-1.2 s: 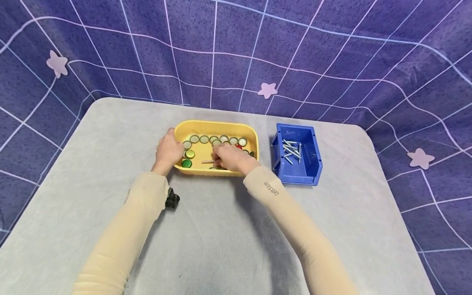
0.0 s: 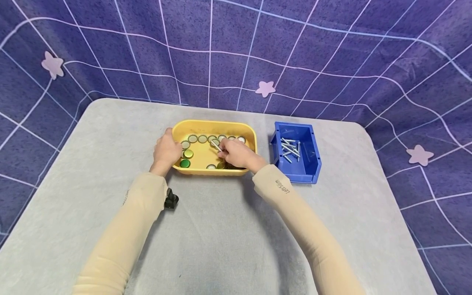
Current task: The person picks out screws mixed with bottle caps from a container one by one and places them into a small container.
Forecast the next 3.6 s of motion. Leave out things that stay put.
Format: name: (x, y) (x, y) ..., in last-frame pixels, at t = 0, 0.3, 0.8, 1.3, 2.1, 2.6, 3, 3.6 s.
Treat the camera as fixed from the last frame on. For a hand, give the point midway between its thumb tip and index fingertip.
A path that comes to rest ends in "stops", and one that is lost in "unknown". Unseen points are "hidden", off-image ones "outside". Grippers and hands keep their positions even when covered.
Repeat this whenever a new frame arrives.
long silver screw: (217, 147) (218, 146) (222, 141) (234, 130) (264, 123) (281, 123) (290, 126) (289, 146)
right hand: (214, 154) (215, 152) (220, 148) (230, 138) (261, 130) (276, 130) (288, 133) (290, 148)

